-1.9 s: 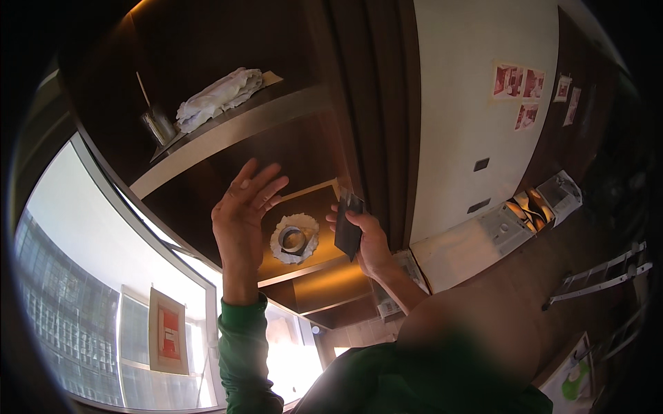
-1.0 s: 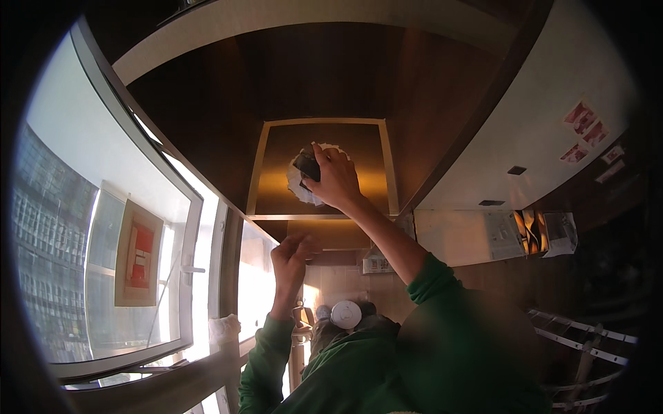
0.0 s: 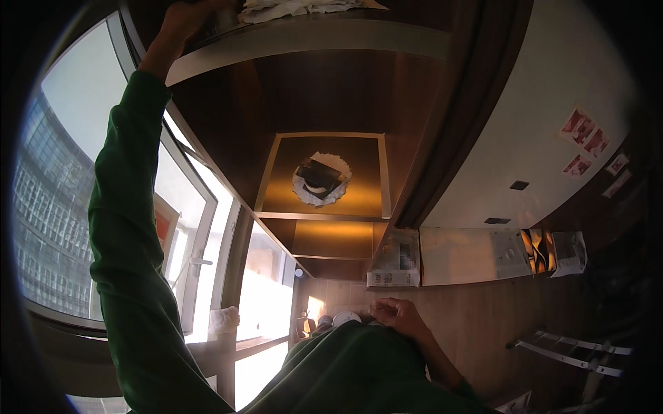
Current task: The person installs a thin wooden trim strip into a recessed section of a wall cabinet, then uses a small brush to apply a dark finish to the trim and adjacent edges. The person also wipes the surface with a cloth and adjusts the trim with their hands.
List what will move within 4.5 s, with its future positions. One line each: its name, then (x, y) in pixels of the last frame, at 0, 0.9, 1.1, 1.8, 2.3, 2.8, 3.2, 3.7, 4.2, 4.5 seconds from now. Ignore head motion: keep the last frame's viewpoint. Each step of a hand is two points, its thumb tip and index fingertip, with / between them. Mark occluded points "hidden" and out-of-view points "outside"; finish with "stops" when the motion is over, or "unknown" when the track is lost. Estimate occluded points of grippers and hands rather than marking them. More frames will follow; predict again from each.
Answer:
small metal can: (222, 14) (284, 264) (313, 276) (326, 277) (324, 274) (329, 269) (317, 264) (300, 256) (292, 249) (287, 245)
thin wooden-handled brush: (231, 61) (301, 259) (331, 278) (333, 272) (340, 269) (345, 270) (366, 266) (358, 268) (338, 263) (336, 266)
left hand: (223, 6)/(209, 14) (299, 276)/(273, 256) (326, 285)/(301, 265) (335, 283)/(315, 261) (337, 278)/(313, 254) (338, 274)/(320, 251) (326, 270)/(308, 251) (308, 265)/(287, 242) (301, 257)/(280, 235) (295, 255)/(276, 233)
right hand: (375, 315)/(376, 305) (340, 289)/(334, 253) (330, 283)/(324, 264) (343, 282)/(338, 274) (348, 288)/(346, 276) (349, 283)/(347, 271) (365, 270)/(358, 261) (367, 273)/(357, 265) (344, 269)/(334, 261) (342, 273)/(333, 265)

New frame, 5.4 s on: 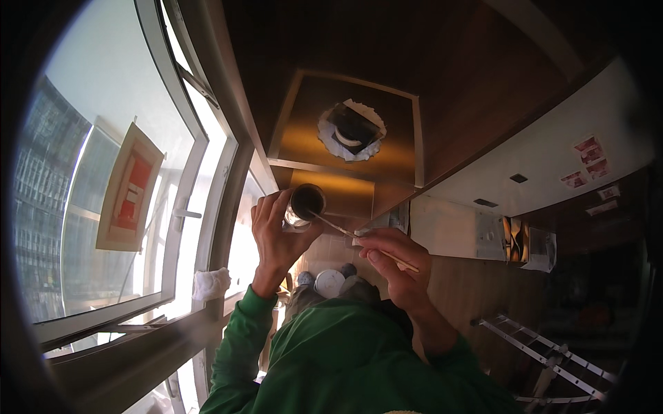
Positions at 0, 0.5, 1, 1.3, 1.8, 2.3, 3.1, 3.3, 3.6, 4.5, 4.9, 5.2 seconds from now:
flat black scraper: (354, 124) (354, 124) (351, 126) (364, 117) stops
small metal can: (305, 204) (271, 213) (245, 319) (260, 308) (266, 295) (262, 321) (258, 320) (257, 320) (257, 320) (256, 317) stops
thin wooden-handled brush: (363, 240) (392, 198) (336, 174) (341, 172) (336, 139) (311, 121) (309, 122) (308, 122) (306, 124) (308, 131) (306, 134) (305, 137)
roll of masking tape: (350, 135) (350, 135) (349, 136) (363, 129) stops
round white cloth: (351, 132) (351, 132) (352, 133) (363, 125) stops
left hand: (313, 219)/(295, 192) (286, 223)/(259, 206) (264, 316)/(238, 315) (277, 306)/(251, 306) (282, 296)/(261, 291) (279, 317)/(254, 318) (274, 317)/(250, 315) (274, 317)/(248, 316) (273, 317)/(248, 316) (272, 313)/(249, 313) stops
right hand: (374, 251)/(363, 240) (398, 196)/(379, 187) (340, 159)/(329, 150) (355, 154)/(343, 146) (353, 132)/(341, 133) (308, 118)/(301, 118) (304, 118)/(299, 120) (303, 119)/(298, 120) (303, 120)/(297, 123) (301, 127)/(294, 129) (300, 131)/(293, 133) (300, 134)/(292, 137)

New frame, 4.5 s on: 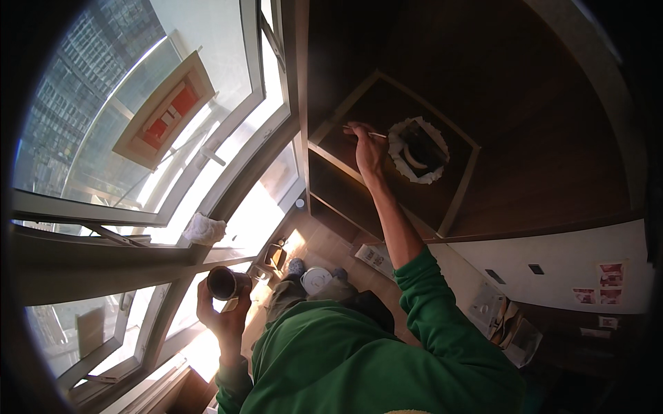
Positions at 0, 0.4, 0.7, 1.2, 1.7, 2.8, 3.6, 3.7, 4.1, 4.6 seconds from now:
small metal can: (227, 284) (226, 282) (226, 281) (226, 280) (225, 280) (227, 274) (307, 201) (309, 199) (307, 190) (313, 194)
thin wooden-handled brush: (360, 131) (357, 134) (355, 136) (351, 141) (347, 147) (371, 120) (352, 229) (339, 221) (331, 212) (334, 221)
left hand: (244, 288)/(222, 277) (243, 287)/(222, 275) (244, 286)/(221, 275) (244, 285)/(221, 274) (243, 284)/(221, 272) (245, 279)/(223, 265) (310, 213)/(304, 173) (313, 211)/(307, 172) (312, 203)/(308, 164) (317, 205)/(314, 168)
right hand: (355, 125)/(348, 124) (352, 128)/(345, 128) (351, 132)/(342, 131) (346, 137)/(338, 136) (343, 141)/(335, 142) (373, 119)/(365, 117) (342, 221)/(337, 212) (329, 212)/(326, 201) (319, 209)/(323, 196) (324, 213)/(329, 202)

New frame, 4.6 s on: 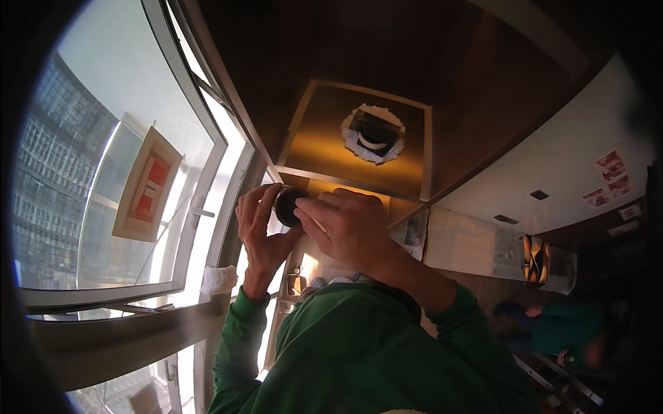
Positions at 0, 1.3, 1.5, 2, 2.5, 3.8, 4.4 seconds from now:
small metal can: (290, 207) (309, 208) (302, 209) (314, 212) (305, 211) (284, 219) (230, 261)
thin wooden-handled brush: (311, 219) (363, 248) (368, 256) (365, 260) (372, 265) (330, 261) (339, 140)
left hand: (298, 215)/(280, 184) (315, 224)/(296, 194) (312, 224)/(291, 195) (321, 228)/(302, 197) (316, 226)/(297, 198) (291, 234)/(273, 208) (249, 262)/(223, 249)
right hand: (300, 217)/(301, 206) (365, 250)/(357, 239) (376, 261)/(365, 252) (369, 264)/(355, 258) (380, 271)/(364, 266) (338, 273)/(325, 260) (357, 144)/(346, 138)

